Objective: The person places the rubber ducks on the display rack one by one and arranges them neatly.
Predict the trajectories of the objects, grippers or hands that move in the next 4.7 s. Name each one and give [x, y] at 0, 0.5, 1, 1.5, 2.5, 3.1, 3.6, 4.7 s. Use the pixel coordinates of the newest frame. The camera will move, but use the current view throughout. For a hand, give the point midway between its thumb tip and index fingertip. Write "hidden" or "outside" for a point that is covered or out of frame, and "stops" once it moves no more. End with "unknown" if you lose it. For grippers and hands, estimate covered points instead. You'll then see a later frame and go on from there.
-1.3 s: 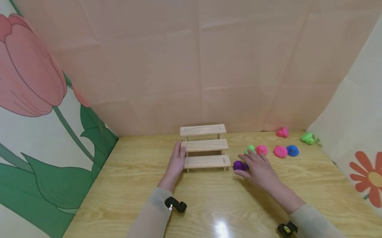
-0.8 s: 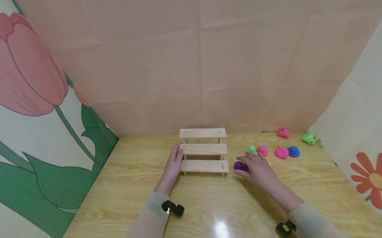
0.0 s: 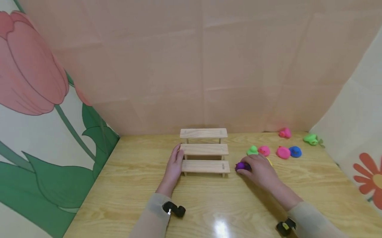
purple rubber duck: [241, 167] [241, 165] [239, 155] [234, 147] [212, 134] [201, 132] [196, 132] [193, 132]
right hand: [247, 168] [246, 165] [246, 156] [240, 148] [219, 135] [207, 133] [203, 131] [199, 131]

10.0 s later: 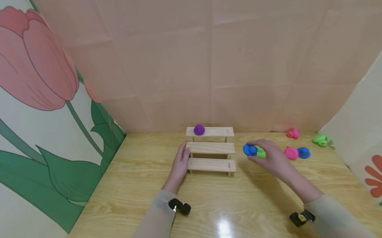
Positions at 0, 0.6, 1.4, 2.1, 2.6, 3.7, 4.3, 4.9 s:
blue rubber duck: [250, 150] [237, 142] [222, 135] [216, 133] [213, 132] stops
right hand: [255, 151] [243, 143] [227, 135] [221, 133] [218, 132] [218, 131] [222, 132] [242, 140]

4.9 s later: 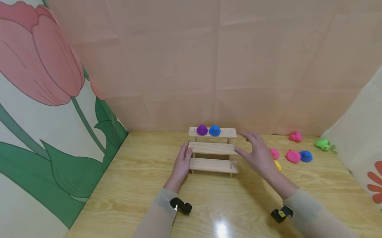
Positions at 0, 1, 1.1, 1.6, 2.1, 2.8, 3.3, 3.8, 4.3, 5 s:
yellow rubber duck: [278, 165] [278, 165] [278, 165] [278, 165] [278, 165] [278, 165] [274, 166] [274, 166] [273, 165] [260, 150]
right hand: [245, 141] [270, 155] [271, 156] [277, 163] [282, 167] [280, 167] [279, 167] [279, 167] [278, 165] [265, 151]

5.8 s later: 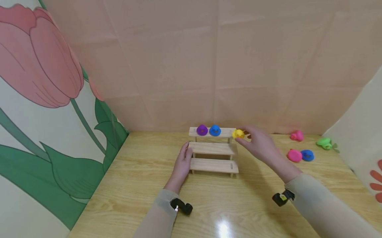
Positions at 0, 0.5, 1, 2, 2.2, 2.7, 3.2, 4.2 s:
yellow rubber duck: [239, 134] [233, 132] stops
right hand: [244, 134] [238, 131] [235, 131] [237, 132] [241, 133] [257, 138] [266, 145] [266, 154]

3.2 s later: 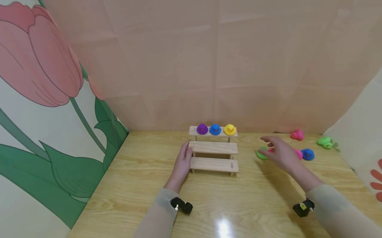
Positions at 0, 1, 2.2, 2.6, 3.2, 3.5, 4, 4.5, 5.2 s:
green rubber duck: [261, 153] [262, 154] [259, 157] [259, 157] [258, 153] [256, 151] [253, 153] [250, 155] [232, 149]
right hand: [266, 145] [266, 153] [263, 157] [262, 157] [262, 152] [261, 150] [257, 153] [253, 156] [237, 150]

